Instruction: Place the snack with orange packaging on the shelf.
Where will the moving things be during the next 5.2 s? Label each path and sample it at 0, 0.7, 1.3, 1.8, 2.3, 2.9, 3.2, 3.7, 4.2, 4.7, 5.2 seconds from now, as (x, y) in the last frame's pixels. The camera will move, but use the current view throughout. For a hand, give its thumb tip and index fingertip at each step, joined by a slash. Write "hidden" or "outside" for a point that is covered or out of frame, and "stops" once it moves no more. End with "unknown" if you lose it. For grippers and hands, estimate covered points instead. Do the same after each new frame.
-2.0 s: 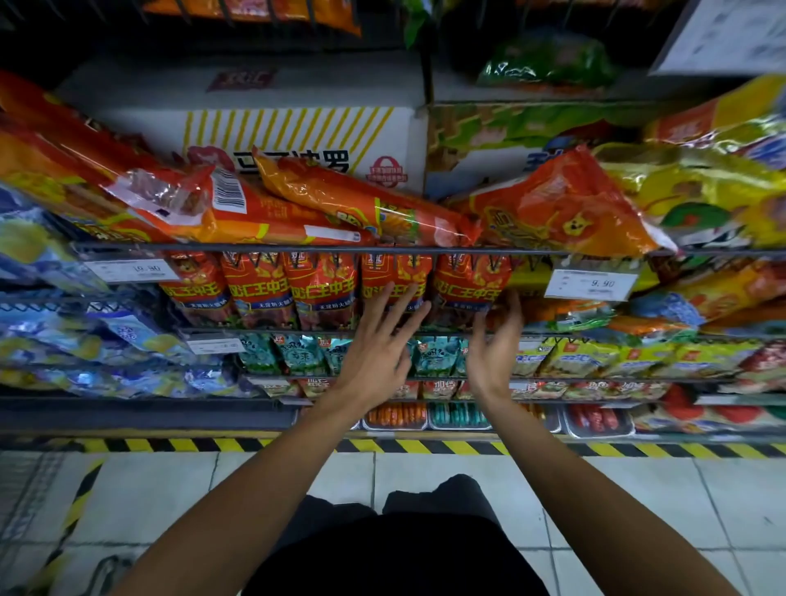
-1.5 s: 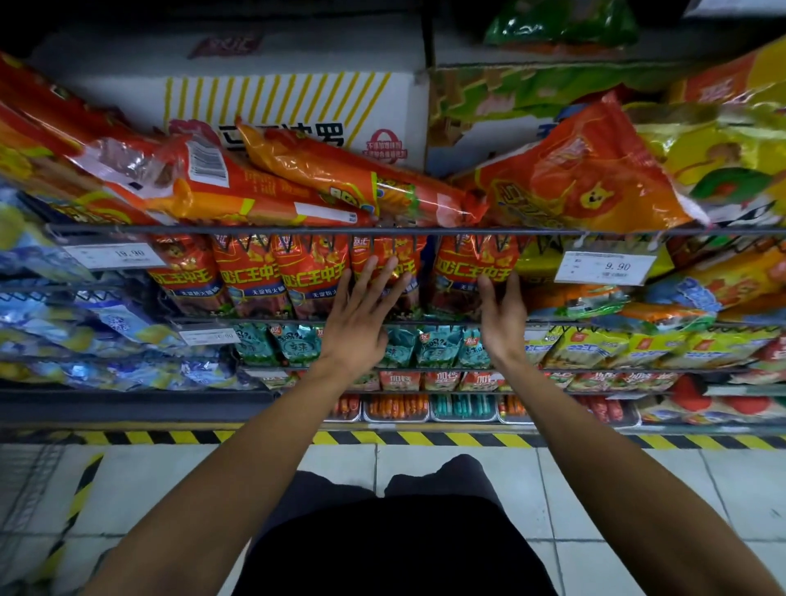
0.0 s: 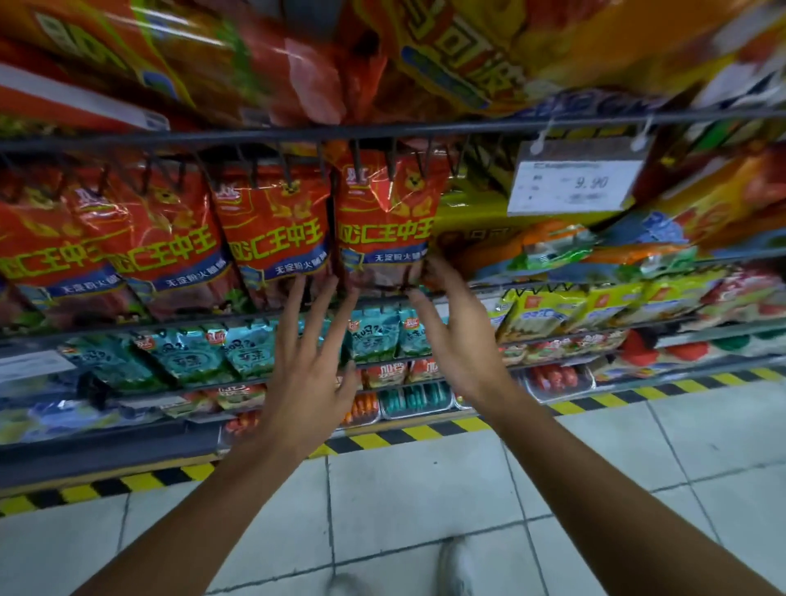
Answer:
orange and blue lion snack pack: (522, 252) (525, 248) (495, 254) (499, 339) outside (658, 471) (627, 419) (595, 346) (535, 251) (501, 236) (489, 241)
left hand: (352, 357)/(348, 292) (506, 268)/(492, 238) (477, 269)/(464, 262) (481, 371)/(437, 347) (473, 519)/(395, 438) (664, 502)/(584, 443) (638, 474)/(554, 405) (559, 406)/(538, 362) (495, 297)/(469, 259) (457, 270)/(446, 245) (449, 268)/(430, 242)
right hand: (414, 287)/(420, 262) (539, 314)/(557, 258) (522, 301)/(539, 240) (560, 405)/(534, 356) outside/(778, 374) (658, 456)/(626, 379) (625, 434)/(599, 390) (577, 391)/(580, 347) (528, 286)/(540, 265) (522, 264)/(520, 244) (499, 257)/(497, 265)

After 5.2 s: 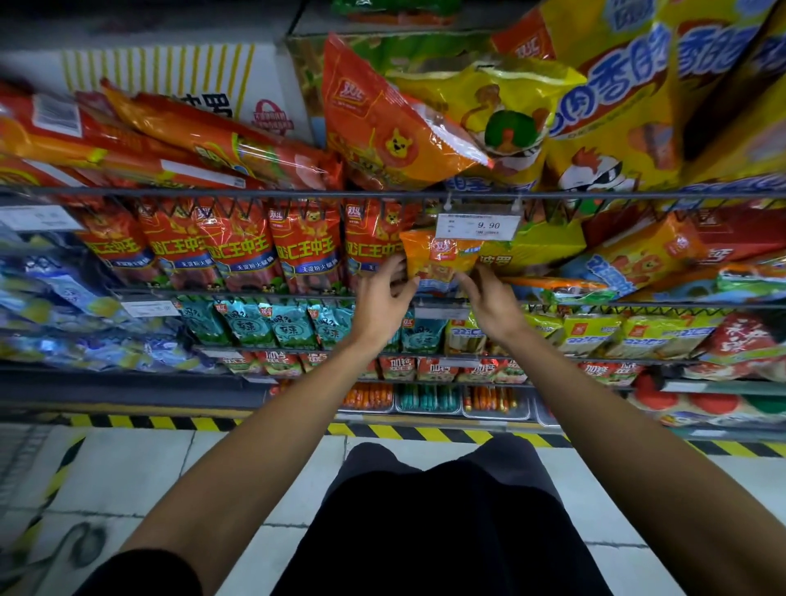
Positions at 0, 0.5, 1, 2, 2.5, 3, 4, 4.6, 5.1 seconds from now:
orange and blue lion snack pack: (562, 290) (562, 290) (562, 290) (587, 280) (587, 251) (625, 258) (603, 305) (551, 252) (530, 256)
left hand: (417, 277)/(408, 257) (388, 301)/(397, 258) (384, 302)/(387, 257) (543, 310)/(539, 259) (552, 267)/(528, 241) (557, 276)/(548, 276) (554, 343)/(541, 317) (514, 279)/(517, 269) (475, 312)/(474, 279)
right hand: (458, 274)/(463, 280) (443, 255)/(464, 260) (445, 257)/(462, 275) (584, 315)/(606, 289) (604, 318)/(605, 275) (635, 319)/(606, 303) (614, 324)/(611, 277) (553, 270)/(555, 250) (537, 270)/(538, 249)

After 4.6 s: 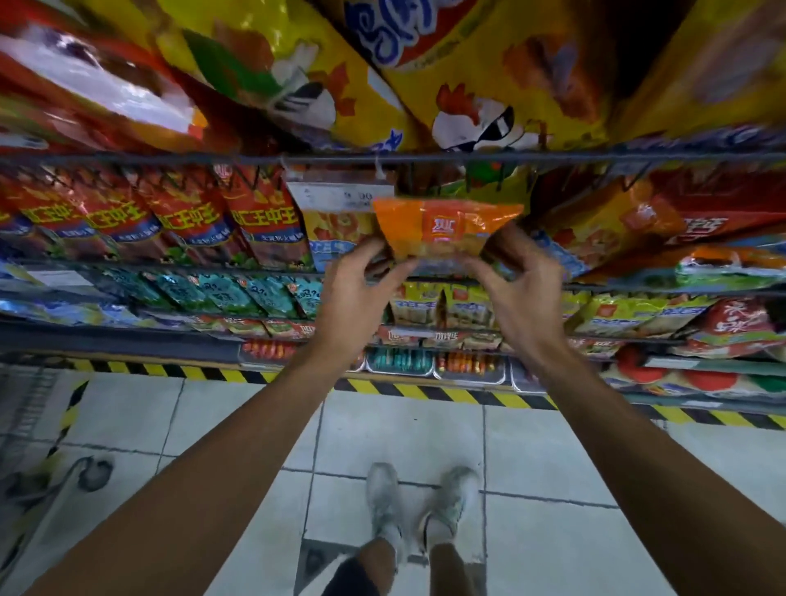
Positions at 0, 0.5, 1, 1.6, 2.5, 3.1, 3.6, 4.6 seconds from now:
orange and blue lion snack pack: (445, 234) (445, 229) (415, 223) stops
orange and blue lion snack pack: (602, 230) (602, 230) (602, 230) (602, 230) (596, 229) (537, 228) (517, 222) (510, 225)
left hand: (413, 263)/(417, 251) (381, 297)/(379, 257) (368, 300)/(359, 250) (387, 289)/(393, 243) (560, 258)/(559, 189) (513, 255)/(502, 199) (453, 290)/(464, 235) (445, 301)/(476, 237)
right hand: (460, 253)/(473, 224) (454, 248)/(466, 218) (433, 235)/(450, 215) (435, 258)/(472, 227) (542, 295)/(592, 267) (544, 247)/(547, 234) (537, 237)/(532, 226) (545, 305)/(565, 258)

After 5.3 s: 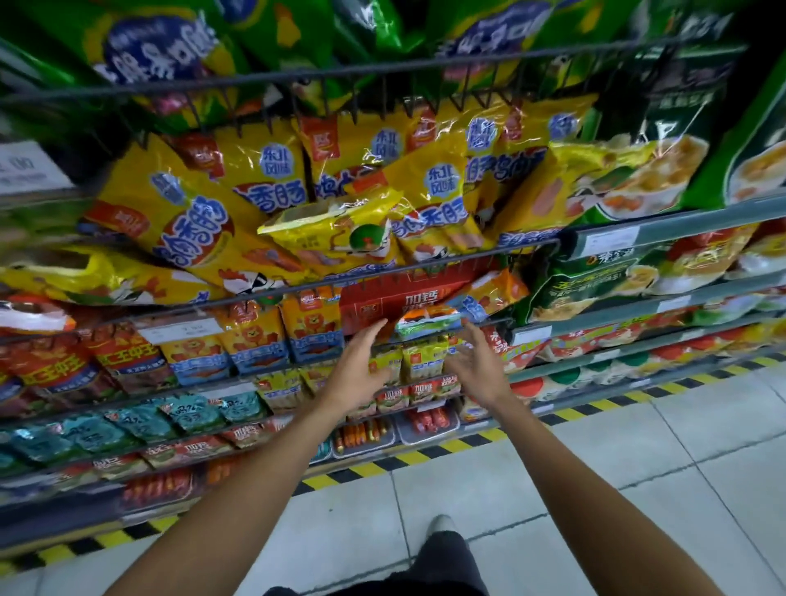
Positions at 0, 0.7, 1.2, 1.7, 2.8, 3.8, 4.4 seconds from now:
orange and blue lion snack pack: (424, 323) (399, 321) (408, 348) (433, 359) (402, 316) (378, 309) (381, 309)
left hand: (396, 366)/(386, 317) (396, 334)/(366, 319) (377, 362)/(371, 356) (413, 380)/(386, 334) (354, 373)/(337, 340) (347, 385)/(346, 335) (364, 378)/(365, 329)
right hand: (445, 359)/(465, 318) (444, 349)/(446, 309) (445, 369)/(442, 351) (437, 356)/(434, 323) (401, 326)/(429, 338) (383, 317)/(401, 329) (413, 330)/(414, 321)

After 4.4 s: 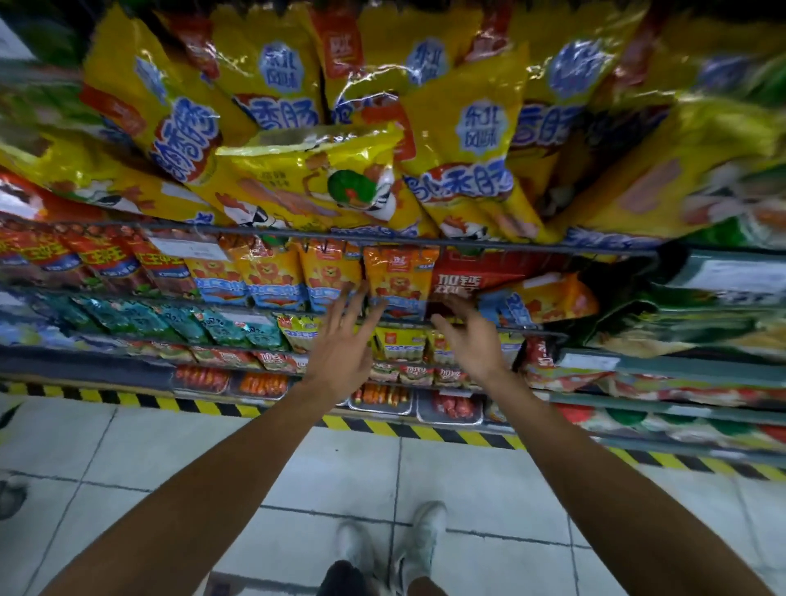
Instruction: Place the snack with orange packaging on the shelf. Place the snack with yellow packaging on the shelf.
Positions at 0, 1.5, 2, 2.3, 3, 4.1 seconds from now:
orange and blue lion snack pack: (538, 301) (493, 286) (483, 286) (487, 286) (514, 291) (514, 291)
yellow chicken sausage bag: (669, 178) (669, 178) (669, 178) (669, 178) (669, 178) (630, 168)
left hand: (366, 349)/(380, 298) (488, 300)/(462, 272) (469, 300)/(460, 284) (471, 310)/(462, 320) (467, 331)/(453, 294) (737, 154)/(668, 170)
right hand: (431, 314)/(439, 303) (500, 296)/(510, 283) (502, 294)/(503, 290) (508, 302)/(508, 308) (545, 331)/(560, 301) (771, 179)/outside

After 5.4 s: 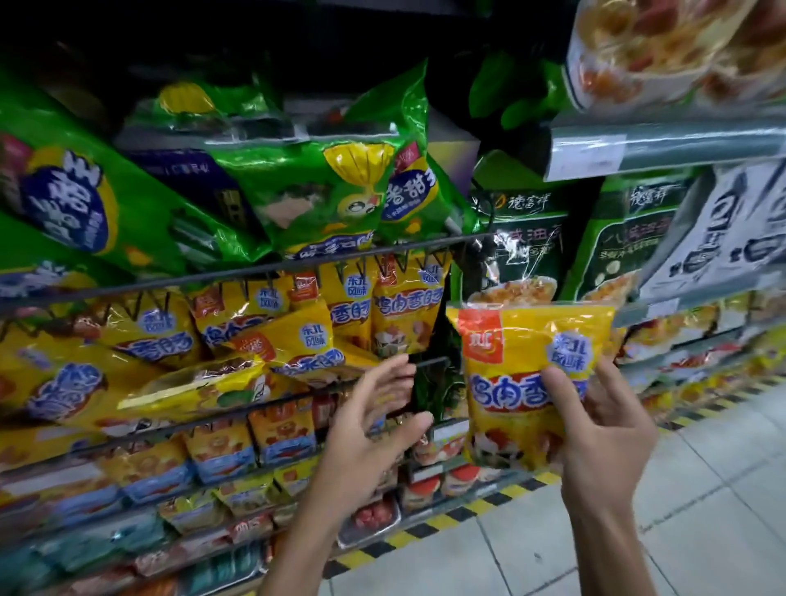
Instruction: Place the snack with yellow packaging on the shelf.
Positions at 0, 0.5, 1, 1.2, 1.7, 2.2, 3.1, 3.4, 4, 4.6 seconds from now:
yellow chicken sausage bag: (528, 381) (447, 321) (420, 301) (421, 306) (416, 314) (414, 321) (409, 302) (418, 302) (421, 310) (421, 310)
yellow chicken sausage bag: (301, 350) (301, 350) (301, 350) (301, 350) (301, 350) (301, 350) (301, 350) (301, 350) (315, 344) (343, 332)
left hand: (430, 417)/(412, 358) (439, 352)/(421, 331) (422, 324)/(397, 298) (419, 329)/(390, 300) (418, 331)/(386, 311) (418, 351)/(397, 309) (433, 336)/(424, 291) (422, 349)/(422, 306) (319, 421)/(290, 369) (341, 393)/(296, 347)
right hand: (547, 374)/(581, 348) (483, 314)/(506, 292) (446, 325)/(448, 302) (445, 331)/(448, 311) (446, 318)/(452, 302) (443, 316)/(446, 306) (441, 323)/(441, 288) (445, 328)/(448, 298) (338, 367)/(351, 336) (361, 343)/(369, 344)

